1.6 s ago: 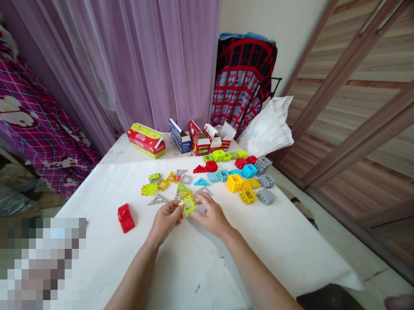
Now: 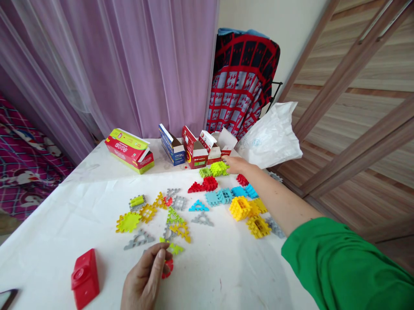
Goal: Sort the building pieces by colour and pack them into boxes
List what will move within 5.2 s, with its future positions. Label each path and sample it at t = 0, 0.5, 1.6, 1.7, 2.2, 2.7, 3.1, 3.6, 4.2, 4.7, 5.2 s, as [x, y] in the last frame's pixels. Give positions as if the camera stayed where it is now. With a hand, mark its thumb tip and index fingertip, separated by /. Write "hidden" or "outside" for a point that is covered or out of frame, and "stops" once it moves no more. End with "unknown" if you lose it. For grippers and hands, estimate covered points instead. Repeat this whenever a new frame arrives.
small lime green rectangular piece: [137, 201] [137, 201] [143, 197] [154, 188] [178, 183] stops
lime green solid gear piece: [129, 222] [129, 222] [129, 222] [129, 222] [129, 222] [126, 223] [152, 224] [161, 241] hidden hidden hidden
left hand: [166, 255]/[168, 248] [161, 253]/[164, 247] [111, 244]/[111, 235] [109, 245]/[108, 237] [109, 246]/[103, 236] [108, 245]/[102, 234] [137, 235]/[143, 232] [154, 244]/[155, 251] [140, 243]/[152, 238] unknown
right hand: [228, 173]/[221, 160] [224, 172]/[221, 162] [144, 201]/[145, 194] [155, 193]/[156, 187] [151, 200]/[150, 197] [127, 231]/[135, 228] [155, 212]/[152, 217] [163, 256]/[159, 232] [225, 181]/[232, 165] [242, 163]/[253, 157] [244, 163]/[251, 157]

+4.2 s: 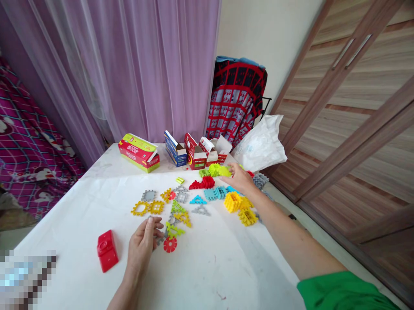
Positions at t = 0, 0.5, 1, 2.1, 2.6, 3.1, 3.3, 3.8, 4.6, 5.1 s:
lime green triangle piece: [177, 208] [177, 208] [177, 208] [189, 214] [195, 216] [212, 217] [212, 216] [215, 217] [216, 213] [216, 213]
lime green triangle piece: [173, 231] [173, 231] [173, 231] [173, 231] [173, 231] [173, 231] [173, 231] [173, 231] [179, 244] [179, 246]
right hand: [220, 178]/[227, 166] [236, 165]/[246, 161] [238, 166]/[244, 161] [193, 217]/[189, 217] [199, 212]/[197, 208] [217, 214]/[214, 209] [216, 217]/[211, 211] [221, 220]/[209, 215] [188, 234]/[178, 230] [186, 248]/[181, 243]

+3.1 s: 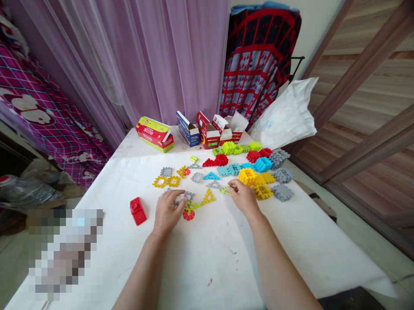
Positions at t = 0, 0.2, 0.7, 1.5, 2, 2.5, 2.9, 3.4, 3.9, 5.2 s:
lime green triangle piece: [191, 206] [191, 206] [191, 206] [194, 211] [194, 213] [198, 207] [228, 184] [227, 187] [225, 188] hidden
left hand: [185, 200]/[184, 193] [191, 211]/[189, 198] [188, 211]/[190, 199] [186, 208]/[193, 196] [188, 207]/[192, 199] [182, 202]/[187, 195] [183, 201]/[186, 194] [183, 201]/[186, 195] [183, 201]/[186, 195] [168, 194]/[172, 189]
right hand: [229, 188]/[227, 184] [229, 191]/[224, 185] [233, 194]/[222, 189] [202, 204]/[193, 199] [201, 214]/[195, 210] [204, 209]/[203, 208] [235, 186]/[235, 188] [233, 186]/[230, 188] [232, 190]/[231, 191] [204, 189]/[204, 190]

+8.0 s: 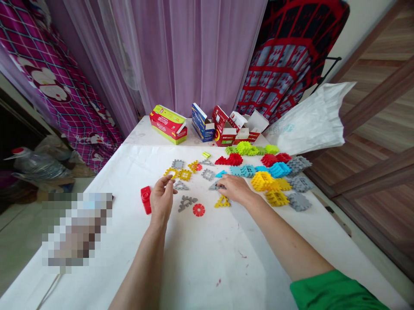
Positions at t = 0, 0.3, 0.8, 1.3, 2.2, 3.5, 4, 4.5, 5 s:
yellow triangle piece: [223, 202] [223, 202] [223, 202] [223, 202] [223, 202] [217, 201] [212, 200] [217, 193] [211, 203]
grey triangle piece: [187, 203] [186, 203] [207, 183] [216, 186] [219, 185] hidden hidden hidden hidden
grey triangle piece: [181, 186] [181, 186] [181, 186] [181, 186] [179, 187] [219, 185] stops
left hand: [172, 180]/[171, 176] [161, 178]/[161, 174] [159, 178]/[157, 173] [160, 178]/[158, 173] [159, 178]/[157, 173] [197, 190]/[195, 188] [207, 196]/[203, 198] [214, 201]/[209, 199] [209, 199]/[204, 198]
right hand: [221, 189]/[219, 189] [198, 200]/[195, 198] [211, 189]/[209, 187] [221, 188]/[219, 188] [185, 190]/[185, 190] [221, 205]/[220, 205] [215, 204]/[214, 200] [220, 198]/[222, 196] [216, 205]/[213, 204]

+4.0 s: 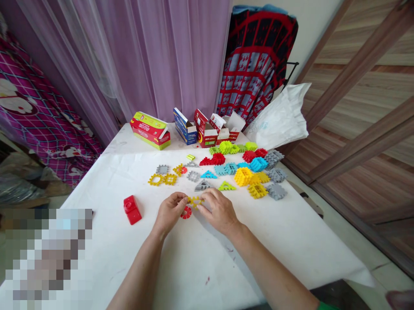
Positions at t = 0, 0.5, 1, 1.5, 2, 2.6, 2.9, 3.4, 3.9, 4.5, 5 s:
yellow triangle piece: [195, 201] [199, 194] [195, 204] [198, 202] [239, 194] [242, 195] stops
red round gear piece: [186, 212] [186, 212] [186, 212] [186, 212] [186, 212] [183, 214] [183, 206] [184, 196] stops
red round gear piece: [184, 170] [184, 170] [184, 170] [184, 170] [184, 170] [184, 170] [184, 170] [184, 170] [184, 181] [184, 195] [186, 195]
left hand: [191, 198]/[188, 201] [198, 202]/[195, 201] [194, 201]/[190, 200] [177, 197]/[176, 193] [171, 195]/[172, 190] [181, 215]/[178, 210] [180, 207]/[178, 203] [185, 176]/[185, 174] [184, 166]/[182, 171] [184, 201]/[184, 197] [185, 201]/[187, 194]
right hand: [200, 205]/[199, 201] [204, 199]/[207, 196] [202, 206]/[199, 205] [203, 205]/[203, 205] [242, 197]/[240, 197] [213, 210]/[213, 214] [207, 207]/[205, 210] stops

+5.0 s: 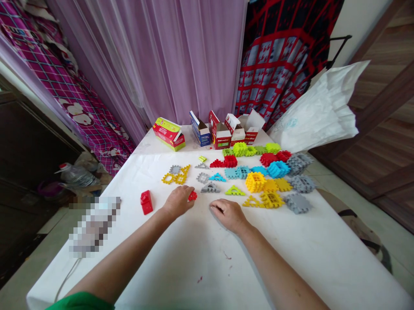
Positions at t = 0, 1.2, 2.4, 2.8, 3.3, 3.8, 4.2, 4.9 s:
grey triangle piece: [202, 165] hidden [199, 165] [188, 190] [194, 202] [207, 188] [209, 187] [210, 189]
red round gear piece: [192, 197] [210, 171] hidden hidden hidden hidden hidden hidden
red round gear piece: [193, 195] [210, 170] [212, 171] [212, 171] [212, 171] [212, 171] [212, 171] hidden
left hand: [192, 201]/[194, 194] [211, 174]/[212, 162] [195, 168]/[196, 168] [188, 188]/[187, 195] [181, 192]/[184, 197] [176, 186]/[178, 190] stops
right hand: [213, 208]/[209, 210] [213, 208]/[209, 210] [212, 208]/[210, 211] [214, 207]/[210, 210] [199, 208]/[197, 204] [210, 194]/[209, 194] [213, 190]/[212, 190] [204, 180]/[204, 181]

